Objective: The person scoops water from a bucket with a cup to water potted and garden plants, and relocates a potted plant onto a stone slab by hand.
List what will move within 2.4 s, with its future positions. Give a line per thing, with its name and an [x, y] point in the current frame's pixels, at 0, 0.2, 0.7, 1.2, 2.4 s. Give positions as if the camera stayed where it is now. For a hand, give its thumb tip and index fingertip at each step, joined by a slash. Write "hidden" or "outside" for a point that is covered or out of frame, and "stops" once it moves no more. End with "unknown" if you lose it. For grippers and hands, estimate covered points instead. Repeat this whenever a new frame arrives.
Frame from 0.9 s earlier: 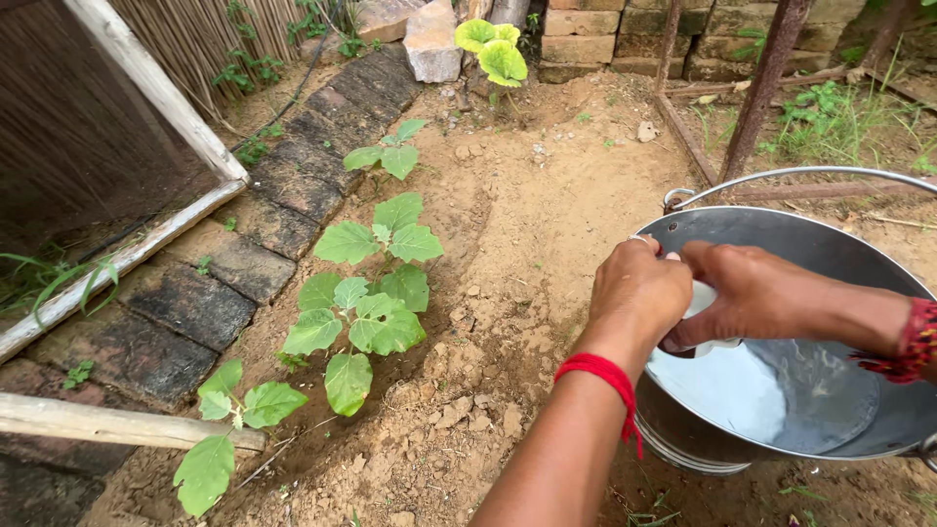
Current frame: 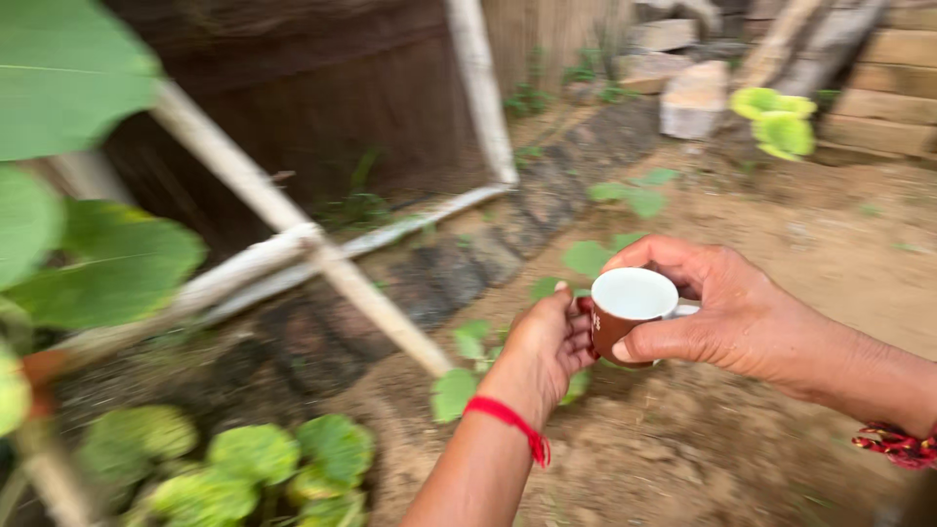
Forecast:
small brown and white cup: [632, 315] [464, 329] [149, 372] [153, 387] [153, 415]
left hand: [564, 287]/[583, 307] [442, 317]/[460, 333] [227, 351]/[246, 334] [208, 402]/[229, 387] [190, 467]/[206, 465]
right hand: [620, 348]/[602, 293] [451, 371]/[438, 312] [135, 416]/[134, 364] [160, 419]/[133, 386] [163, 452]/[132, 413]

